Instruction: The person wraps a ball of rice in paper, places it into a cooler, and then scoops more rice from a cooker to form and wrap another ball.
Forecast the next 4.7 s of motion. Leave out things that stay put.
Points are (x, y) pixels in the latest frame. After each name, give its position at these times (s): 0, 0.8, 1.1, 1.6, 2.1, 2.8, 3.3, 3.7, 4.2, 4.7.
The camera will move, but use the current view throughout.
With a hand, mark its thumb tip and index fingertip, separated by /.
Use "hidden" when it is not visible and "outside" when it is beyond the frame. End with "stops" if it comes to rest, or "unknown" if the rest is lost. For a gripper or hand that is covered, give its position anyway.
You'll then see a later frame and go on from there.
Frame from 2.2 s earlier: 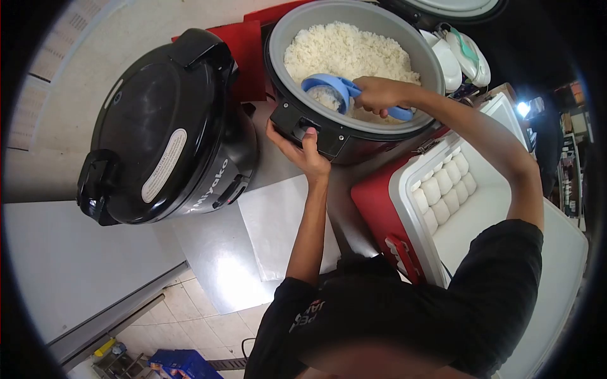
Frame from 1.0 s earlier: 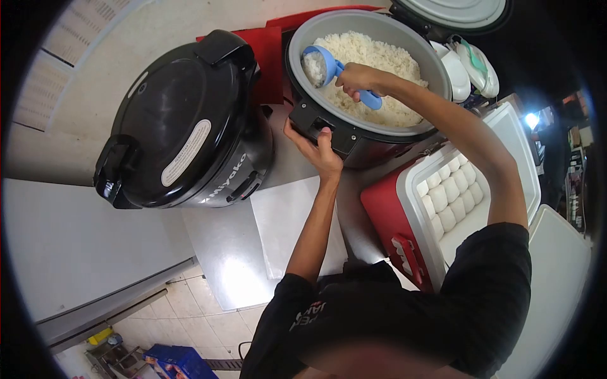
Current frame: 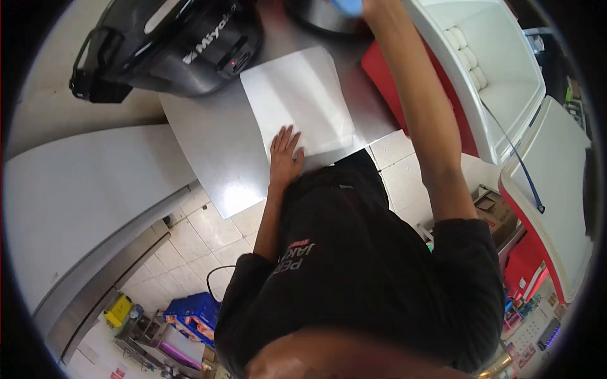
blue plastic rice scoop: (347, 6) (292, 107) (293, 104) outside hidden hidden hidden hidden hidden hidden
white wrapping paper sheet: (298, 102) (298, 102) (298, 102) (299, 104) (294, 105) (298, 117) (298, 115) (301, 112) (299, 127) (299, 125)
ball of white rice: hidden hidden hidden (290, 103) (290, 103) (293, 122) (297, 121) (298, 123) stops
left hand: (300, 147)/(299, 132) (293, 142)/(297, 137) (290, 138)/(292, 133) (284, 124)/(285, 125) (278, 121)/(280, 119) (268, 145)/(272, 137) (270, 126)/(265, 117) (294, 131)/(295, 113) (271, 138)/(277, 135) (278, 143)/(281, 136)
right hand: outside (315, 114)/(295, 92) (314, 110)/(298, 90) outside (316, 138)/(309, 120) (337, 129)/(335, 129) (324, 103)/(328, 95) (300, 94)/(298, 85) (323, 123)/(316, 123) (321, 129)/(315, 122)

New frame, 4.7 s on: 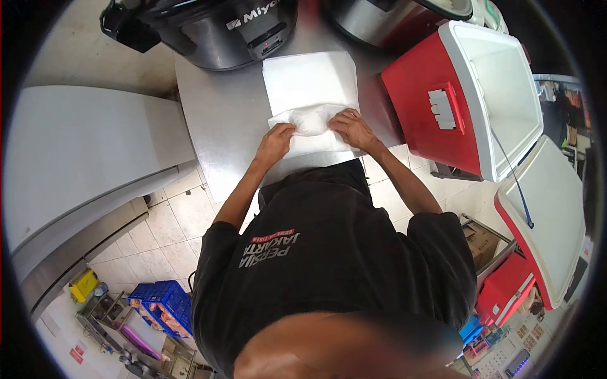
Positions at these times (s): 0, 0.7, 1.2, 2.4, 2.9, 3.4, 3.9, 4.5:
white wrapping paper sheet: (311, 121) (307, 117) (308, 115) (321, 62) (410, 66) (450, 75) (421, 80) (450, 63)
left hand: (290, 133)/(294, 127) (292, 119)/(290, 116) (301, 118)/(292, 108) (313, 69)/(319, 47) (347, 77)/(348, 74) (325, 114)/(326, 108) (323, 108)/(324, 104) outside
right hand: (334, 128)/(329, 120) (327, 120)/(323, 113) (324, 131)/(323, 118) (335, 55)/(332, 51) (487, 8)/(481, 9) (449, 73)/(446, 74) (425, 79)/(430, 91) outside

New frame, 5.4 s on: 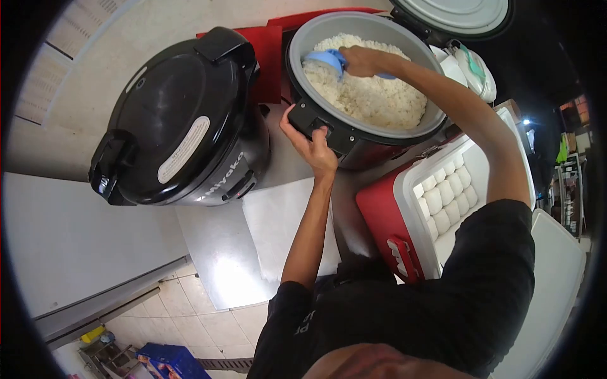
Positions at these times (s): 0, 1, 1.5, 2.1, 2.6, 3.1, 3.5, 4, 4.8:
blue plastic rice scoop: (334, 63) (356, 100) (350, 81) (357, 99) (368, 42) (365, 212) (303, 232) (290, 230) hidden
ball of white rice: hidden (343, 106) (342, 104) (342, 103) (338, 40) hidden hidden hidden (286, 238)
left hand: (321, 127)/(297, 103) (320, 126)/(296, 104) (321, 126)/(297, 105) (321, 127)/(297, 105) (318, 118)/(293, 101) (293, 267)/(290, 253) (291, 268)/(287, 253) (285, 265)/(286, 264) (280, 258)/(284, 252)
right hand: (350, 65)/(348, 58) (373, 107)/(374, 104) (377, 84)/(375, 75) (374, 112)/(373, 107) (373, 46)/(371, 56) (349, 170)/(334, 181) (309, 241)/(312, 225) (297, 243)/(292, 227) (302, 230)/(300, 221)

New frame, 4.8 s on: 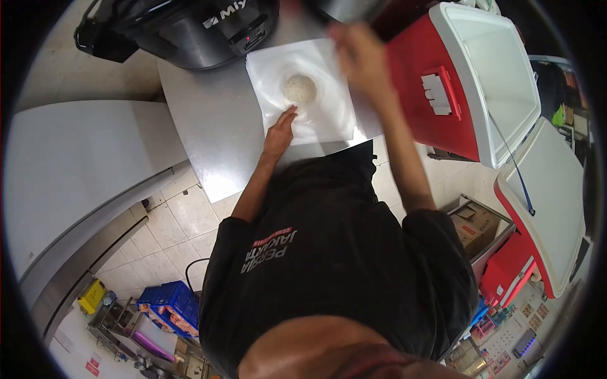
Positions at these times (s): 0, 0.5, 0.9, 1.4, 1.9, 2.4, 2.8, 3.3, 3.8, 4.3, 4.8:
white wrapping paper sheet: (301, 93) (301, 91) (301, 91) (301, 89) (300, 88) (303, 105) (305, 105) (306, 100) (301, 112) (303, 107) (305, 113)
ball of white rice: (300, 90) (300, 90) (300, 90) (300, 90) (300, 90) (302, 109) (304, 107) hidden hidden hidden hidden
left hand: (290, 120)/(295, 112) (289, 100)/(293, 98) (282, 102)/(287, 101) (302, 123)/(304, 118) (291, 125)/(295, 116) (274, 122)/(275, 123) (272, 106)/(269, 104) (312, 121)/(315, 105) (275, 111)/(283, 107) (315, 137)/(320, 118) (291, 118)/(294, 106)
right hand: (337, 44)/(337, 31) (318, 132)/(313, 115) (331, 129)/(327, 121) (333, 114)/(332, 109) (339, 118)/(333, 112) (347, 117)/(347, 115) (336, 97)/(342, 100) (312, 84)/(310, 70) (330, 108)/(321, 107) (315, 87)/(309, 82) (326, 110)/(319, 108)

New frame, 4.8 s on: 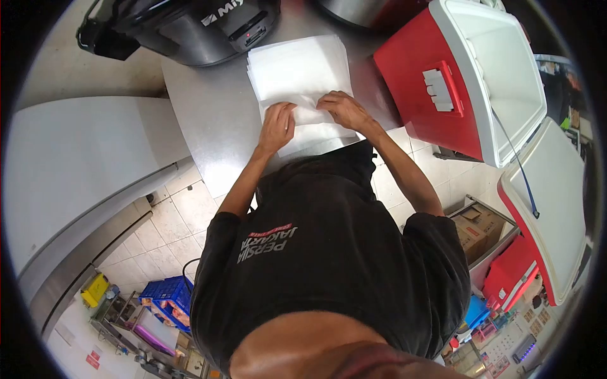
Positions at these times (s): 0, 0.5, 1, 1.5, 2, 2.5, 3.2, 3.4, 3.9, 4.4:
white wrapping paper sheet: (306, 109) (306, 110) (305, 111) (304, 103) (302, 104) (304, 98) (320, 90) (321, 91) (323, 51) hidden
left hand: (292, 114)/(295, 102) (276, 114)/(283, 111) (282, 123)/(287, 116) (286, 94)/(282, 85) (285, 106)/(286, 105) (294, 96)/(286, 95) (310, 97)/(307, 89) (316, 88)/(312, 73) (312, 37)/(327, 0) (322, 94)/(323, 87)
right hand: (327, 107)/(320, 105) (331, 109)/(325, 106) (329, 120)/(325, 113) (322, 102)/(320, 83) (324, 111)/(318, 104) (314, 120)/(316, 105) (312, 111)/(320, 90) (317, 115)/(320, 91) (314, 41)/(312, 41) (516, 41)/(499, 37)

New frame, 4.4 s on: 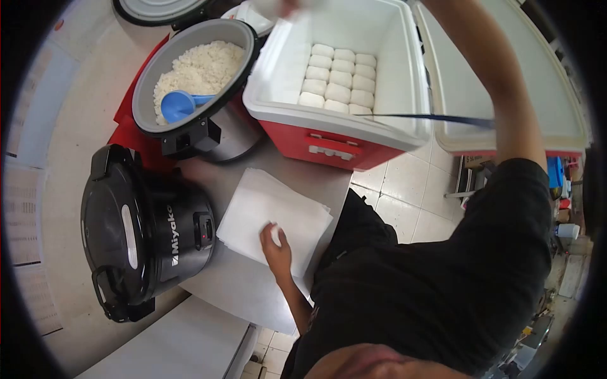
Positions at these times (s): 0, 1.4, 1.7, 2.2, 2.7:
blue plastic rice scoop: (184, 104) (184, 104) (184, 104) (170, 101) (165, 100)
left hand: (279, 229)/(275, 223) (273, 234)/(270, 233) (261, 223)/(253, 221) (178, 131)/(161, 144) (187, 141)/(163, 143)
right hand: (301, 51)/(298, 56) (307, 114)/(311, 108) (295, 39)/(305, 40) (181, 91)/(181, 84) (174, 93)/(171, 85)

